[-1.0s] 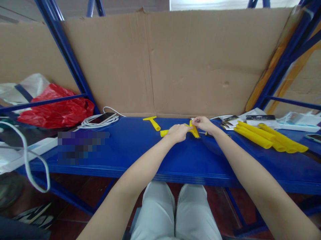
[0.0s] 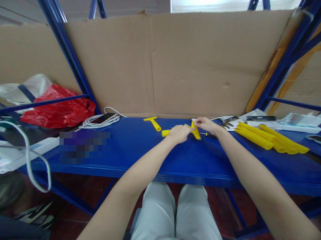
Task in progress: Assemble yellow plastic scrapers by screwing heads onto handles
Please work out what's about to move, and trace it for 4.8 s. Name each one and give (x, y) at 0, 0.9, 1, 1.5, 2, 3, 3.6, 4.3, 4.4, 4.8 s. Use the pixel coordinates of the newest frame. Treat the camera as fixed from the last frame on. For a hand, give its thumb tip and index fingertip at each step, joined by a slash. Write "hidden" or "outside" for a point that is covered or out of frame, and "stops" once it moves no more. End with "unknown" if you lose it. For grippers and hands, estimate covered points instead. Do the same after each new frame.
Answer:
yellow plastic scraper: (189, 129) (183, 127) (184, 126) (182, 127) (181, 125) (178, 132) stops
left hand: (185, 132)/(195, 129) (182, 128)/(189, 123) (182, 128)/(188, 122) (181, 129)/(185, 119) (180, 128)/(183, 118) (185, 129)/(185, 127) (187, 130)/(186, 127) stops
right hand: (192, 124)/(194, 125) (191, 123)/(192, 121) (189, 125)/(190, 124) (186, 125)/(189, 125) (196, 117)/(194, 119) (210, 128)/(207, 129) (208, 127)/(206, 130) (190, 124)/(190, 124) (190, 124)/(190, 124) (189, 122)/(190, 117)

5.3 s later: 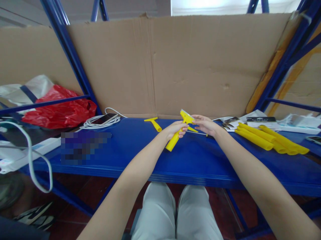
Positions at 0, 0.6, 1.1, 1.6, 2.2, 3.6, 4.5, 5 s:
yellow plastic scraper: (179, 131) (179, 131) (179, 131) (180, 132) (170, 130) (166, 132) stops
black and yellow screwdriver: (207, 135) (207, 135) (207, 135) (207, 135) (207, 135) (212, 117) stops
left hand: (189, 127)/(187, 125) (190, 128)/(188, 125) (190, 128)/(188, 125) (189, 128)/(188, 126) (176, 125)/(175, 123) (171, 127)/(171, 125) (174, 127)/(174, 125) (174, 127)/(174, 125)
right hand: (191, 122)/(190, 117) (192, 123)/(190, 118) (192, 123)/(191, 118) (192, 125)/(191, 119) (205, 131)/(207, 128) (225, 109)/(230, 111) stops

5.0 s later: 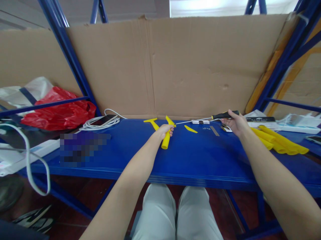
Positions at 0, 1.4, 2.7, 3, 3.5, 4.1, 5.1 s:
right hand: (225, 109)/(228, 112) (231, 109)/(230, 112) (229, 112)/(225, 113) (226, 108)/(226, 112) (225, 115)/(228, 111) (226, 117)/(227, 110) (226, 109)/(228, 114)

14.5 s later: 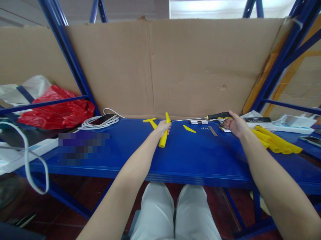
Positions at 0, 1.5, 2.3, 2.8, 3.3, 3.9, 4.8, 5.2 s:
yellow plastic scraper: (166, 131) (166, 131) (166, 132) (167, 132) (169, 133) (175, 131) stops
black and yellow screwdriver: (207, 117) (208, 118) (210, 122) (201, 127) (195, 135) stops
left hand: (171, 126)/(171, 124) (171, 125)/(171, 124) (172, 125)/(172, 124) (173, 126)/(173, 124) (174, 129)/(174, 122) (176, 133)/(181, 126) stops
right hand: (227, 108)/(230, 116) (228, 109)/(230, 116) (228, 113)/(230, 116) (217, 120)/(221, 124) (210, 133)/(211, 135) (208, 133)/(215, 135) (205, 128)/(203, 130) (206, 128)/(203, 130)

